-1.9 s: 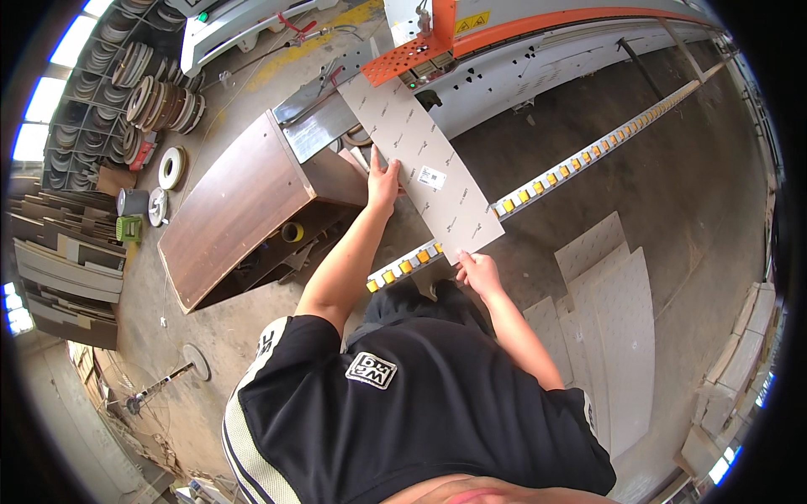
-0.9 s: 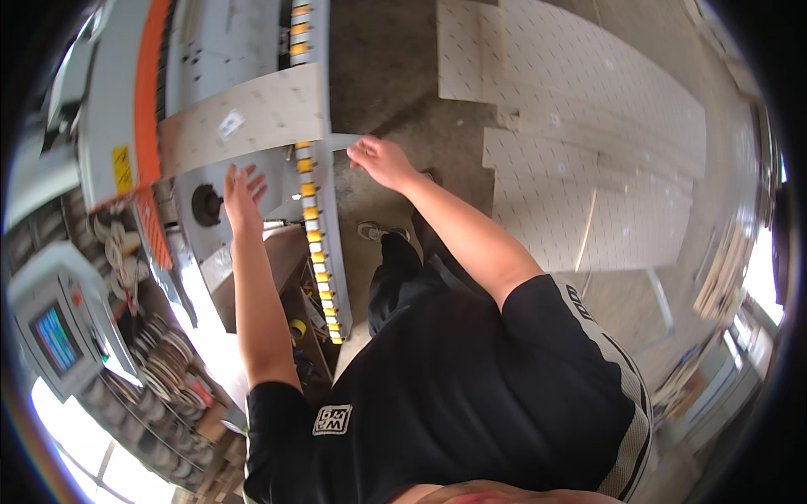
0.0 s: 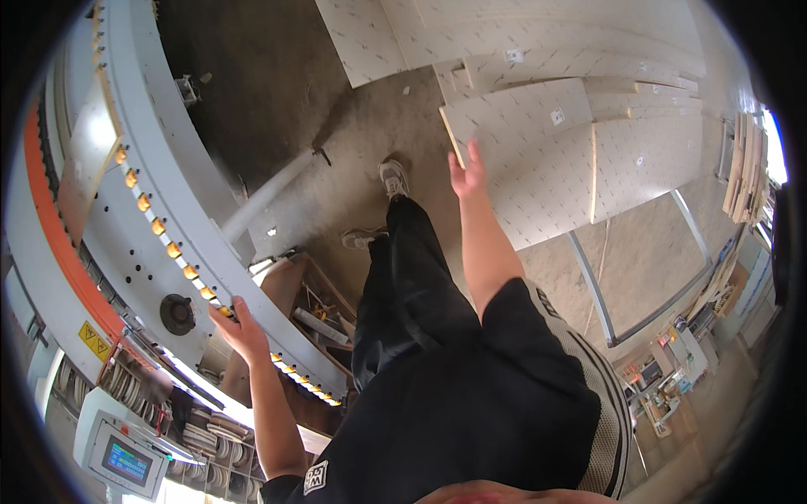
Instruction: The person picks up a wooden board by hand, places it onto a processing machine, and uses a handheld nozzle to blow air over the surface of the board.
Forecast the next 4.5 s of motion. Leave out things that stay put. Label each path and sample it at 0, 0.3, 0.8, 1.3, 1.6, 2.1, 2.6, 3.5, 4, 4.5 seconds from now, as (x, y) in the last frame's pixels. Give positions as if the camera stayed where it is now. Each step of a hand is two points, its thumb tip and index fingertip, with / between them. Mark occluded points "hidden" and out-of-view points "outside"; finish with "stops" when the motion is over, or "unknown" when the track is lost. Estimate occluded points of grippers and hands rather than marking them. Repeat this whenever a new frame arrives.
narrow beige board with label: (523, 154) (539, 156) (243, 248) (237, 317) (232, 310) (223, 270) (82, 151) stops
large rectangular beige board: (517, 15) (517, 15) (517, 15) (517, 15) (517, 15) (517, 15) (517, 15) (517, 15) (517, 15) outside
left hand: (235, 300)/(212, 300) (241, 291)/(217, 290) (227, 277)/(241, 256) (220, 347)/(224, 329) (223, 350)/(221, 351) (200, 340)/(199, 343) (163, 296)/(163, 292) (362, 234)/(368, 240) (382, 77)/(381, 85) outside
right hand: (472, 143)/(469, 139) (496, 218)/(498, 205) (448, 302)/(434, 260) (329, 302)/(343, 289) (309, 317)/(329, 310) (281, 312)/(284, 300) (238, 289)/(233, 256) (500, 238)/(492, 241) (508, 245)/(500, 247) (514, 272)/(504, 275)

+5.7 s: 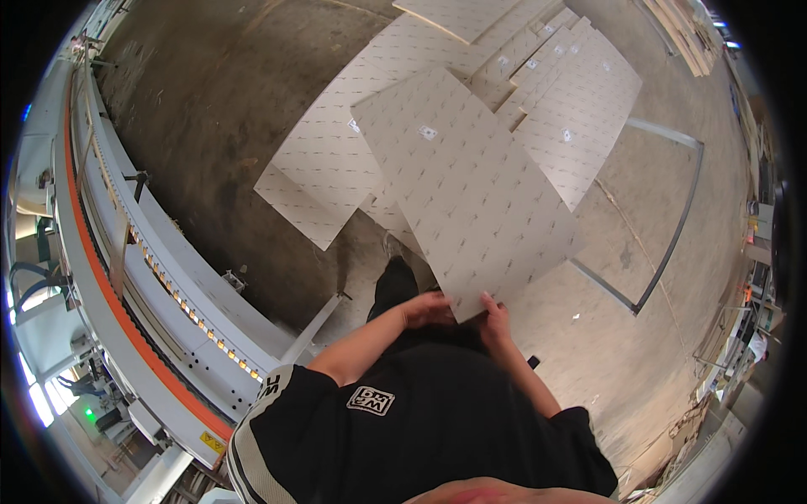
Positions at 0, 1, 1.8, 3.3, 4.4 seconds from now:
large rectangular beige board: (460, 183) (371, 276) (342, 406) (133, 250) (133, 250)
squarish beige board with label: (334, 132) (334, 132) (334, 132) (334, 132) (364, 146)
left hand: (447, 292)/(460, 291) (421, 346)/(414, 322) (385, 439)/(391, 441) (364, 394)/(365, 386) (357, 217)/(357, 221)
right hand: (485, 295)/(482, 287) (543, 258)/(528, 259) (437, 322)/(446, 310) (459, 309)/(465, 308) (523, 383)/(518, 389)

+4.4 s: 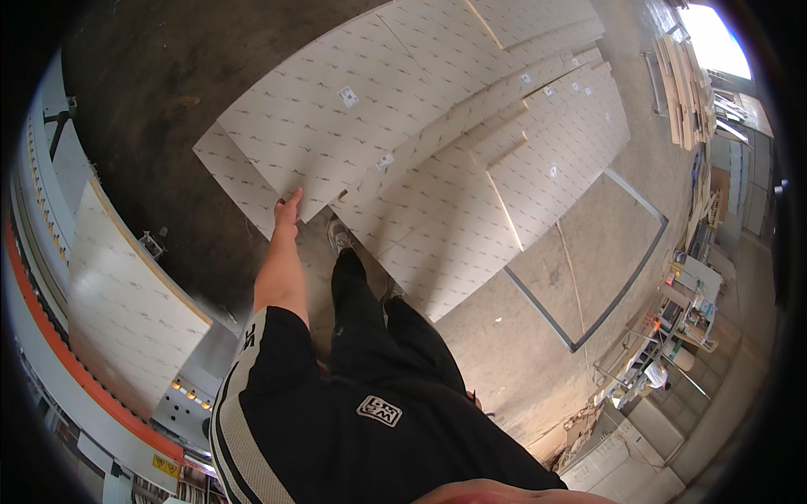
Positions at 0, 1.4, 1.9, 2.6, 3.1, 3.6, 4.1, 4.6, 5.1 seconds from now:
squarish beige board with label: (338, 107) (351, 430) (300, 463) (288, 474) (280, 467) (76, 309) stops
squarish beige board with label: (546, 179) (546, 179) (546, 179) (546, 179) (546, 179) (546, 179) (546, 179) (546, 179) (541, 236)
left hand: (301, 190)/(297, 192) (345, 472)/(343, 455) (317, 472)/(311, 463) (321, 447)/(320, 440) (296, 438)/(295, 426) (294, 435)/(287, 426) (394, 364)/(391, 358) (431, 265)/(429, 257) (486, 210)/(487, 194)
right hand: (465, 391)/(458, 395) (435, 313)/(430, 306) (357, 397)/(355, 384) (351, 443)/(346, 425) (336, 444)/(325, 427) (417, 361)/(417, 349) (449, 338)/(445, 336) (472, 296)/(471, 295) (508, 259)/(505, 261)

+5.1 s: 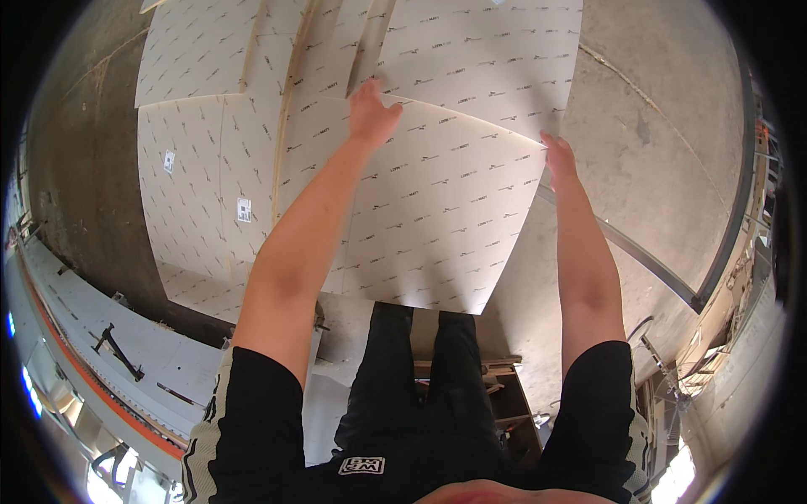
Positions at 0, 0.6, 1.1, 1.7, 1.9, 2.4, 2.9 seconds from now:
squarish beige board with label: (482, 57) (557, 69) hidden outside outside outside outside
left hand: (395, 105)/(375, 82) (409, 196)/(401, 173) (397, 401)/(390, 365) outside outside (432, 489)/(425, 482) (416, 482)/(414, 479)
right hand: (539, 132)/(545, 135) (522, 215)/(511, 227) (500, 361)/(488, 358) (431, 349)/(447, 323) (390, 417)/(407, 385) (372, 465)/(380, 445) (407, 475)/(406, 460)

